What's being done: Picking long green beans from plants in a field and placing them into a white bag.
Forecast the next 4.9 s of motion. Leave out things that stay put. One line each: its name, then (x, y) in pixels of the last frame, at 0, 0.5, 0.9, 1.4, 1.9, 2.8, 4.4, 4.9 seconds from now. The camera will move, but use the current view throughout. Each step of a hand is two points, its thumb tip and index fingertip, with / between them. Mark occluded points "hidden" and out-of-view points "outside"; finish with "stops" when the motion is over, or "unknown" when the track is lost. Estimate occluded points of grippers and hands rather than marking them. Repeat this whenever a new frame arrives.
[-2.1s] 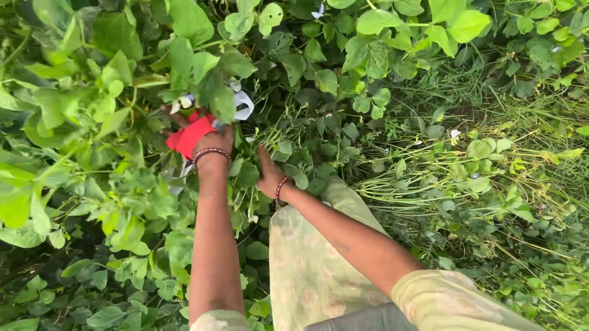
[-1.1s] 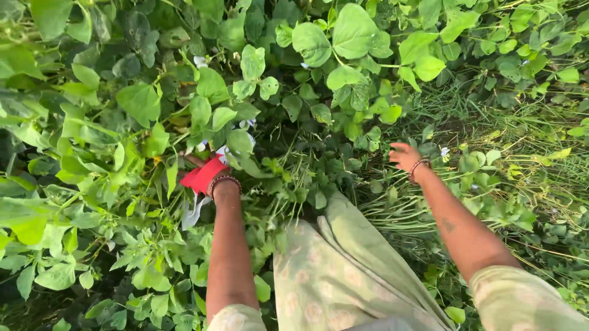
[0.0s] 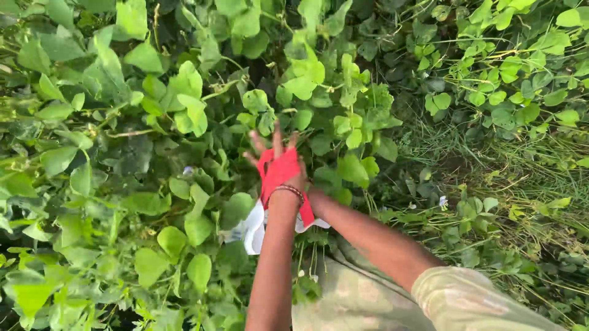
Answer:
white bag with red handles: (265, 221) (262, 228) (271, 249) (280, 247) (283, 245) (273, 240) hidden hidden
left hand: (301, 157)/(296, 135) (248, 178)/(219, 169) (262, 227)/(240, 212) (276, 227)/(252, 224) (278, 222)/(260, 215) (287, 209)/(265, 202) unknown
right hand: (271, 174)/(270, 152) (345, 205)/(330, 193) (330, 74)/(337, 59) (347, 219)/(329, 200) (348, 210)/(330, 196) (343, 190)/(331, 178) (275, 322)/(271, 326) (202, 217)/(174, 223)

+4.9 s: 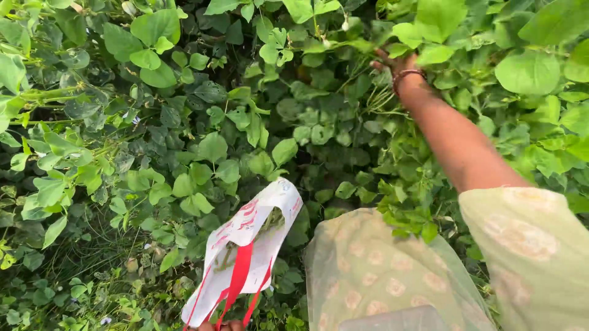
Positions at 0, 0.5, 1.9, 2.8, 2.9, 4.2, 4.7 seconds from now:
white bag with red handles: hidden (235, 220) (358, 115) (433, 77) (509, 42) (410, 100) (406, 107)
right hand: (409, 89)/(385, 66) (411, 142)/(413, 141) (458, 72)/(483, 32) (424, 195)/(427, 171) (416, 190)/(425, 173) (472, 215)/(466, 196) (585, 78)/(587, 78)

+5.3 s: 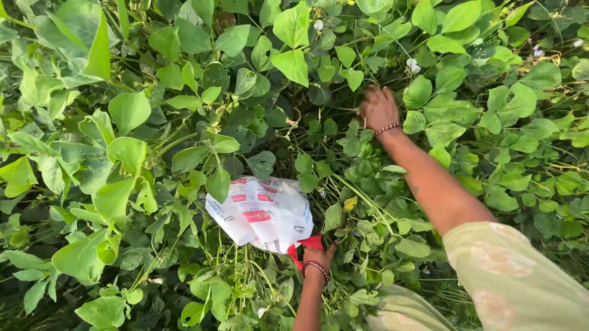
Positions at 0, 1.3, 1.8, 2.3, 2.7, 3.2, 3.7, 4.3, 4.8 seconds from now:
white bag with red handles: (260, 213) (257, 210) (251, 207) (223, 330) outside outside outside outside outside
pair of long green beans: hidden (381, 137) (359, 131) (542, 283) outside outside outside outside outside
left hand: (337, 244)/(324, 247) (333, 241)/(317, 250) (322, 243)/(313, 228) outside/(208, 316) outside outside outside unknown
right hand: (361, 113)/(363, 108) (342, 162)/(343, 158) (366, 140)/(361, 134) (566, 312)/(555, 296) outside outside outside outside outside

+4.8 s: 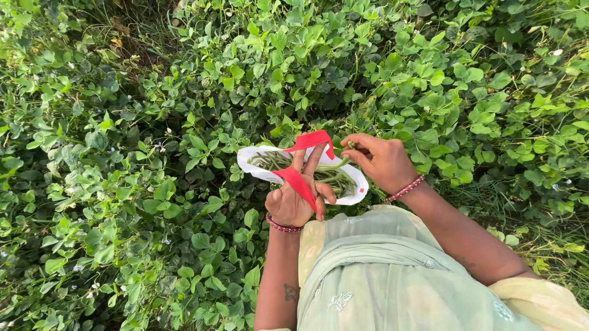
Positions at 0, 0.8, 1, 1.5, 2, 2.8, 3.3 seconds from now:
white bag with red handles: (302, 173) (301, 178) (309, 180) (309, 175) (309, 163) (325, 180) (340, 144)
left hand: (276, 193)/(306, 135) (288, 196)/(318, 141) (295, 198)/(323, 139) (288, 188)/(308, 145) (275, 177)/(292, 133) (284, 189)/(301, 149) (304, 152)/(316, 107)
right hand: (345, 156)/(345, 144) (328, 185)/(325, 175) (327, 180)/(327, 173) (347, 196)/(341, 183) (430, 232)/(431, 220) (420, 191)/(421, 192) (414, 230)/(413, 231)

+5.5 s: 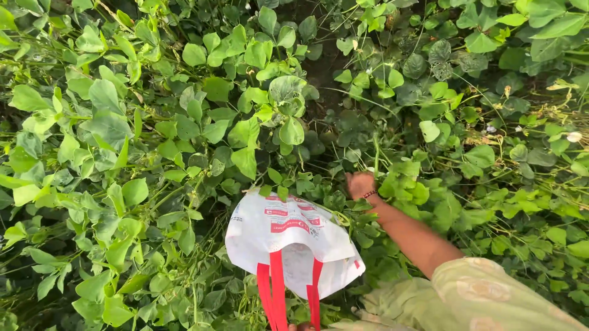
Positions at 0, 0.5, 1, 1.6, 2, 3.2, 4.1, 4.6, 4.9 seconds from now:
white bag with red handles: hidden hidden hidden outside outside outside (164, 289) outside outside
single long green bean: (376, 156) (378, 160) (349, 142) outside outside hidden hidden hidden hidden
right hand: (348, 180)/(350, 181) (352, 184)/(351, 180) (354, 157)/(351, 150) outside outside outside outside/(318, 318) outside/(269, 325) outside/(243, 330)

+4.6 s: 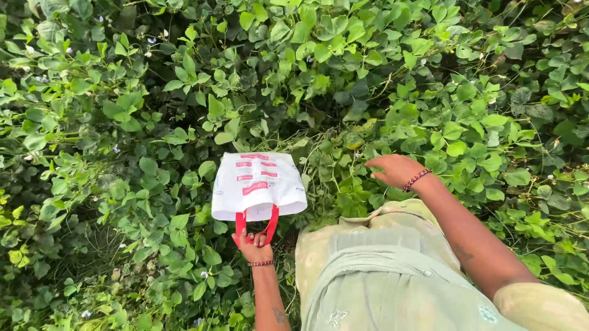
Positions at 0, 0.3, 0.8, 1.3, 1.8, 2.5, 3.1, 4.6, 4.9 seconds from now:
white bag with red handles: (258, 186) (263, 198) (259, 190) (256, 179) (299, 74) (395, 24) (338, 113) (407, 37) (413, 11)
right hand: (373, 176)/(367, 165) (352, 173)/(346, 161) (278, 114)/(260, 105) (404, 112)/(410, 105) (353, 173)/(352, 158) (356, 173)/(351, 162) (383, 111)/(380, 116) (357, 183)/(355, 169) (361, 183)/(359, 171)

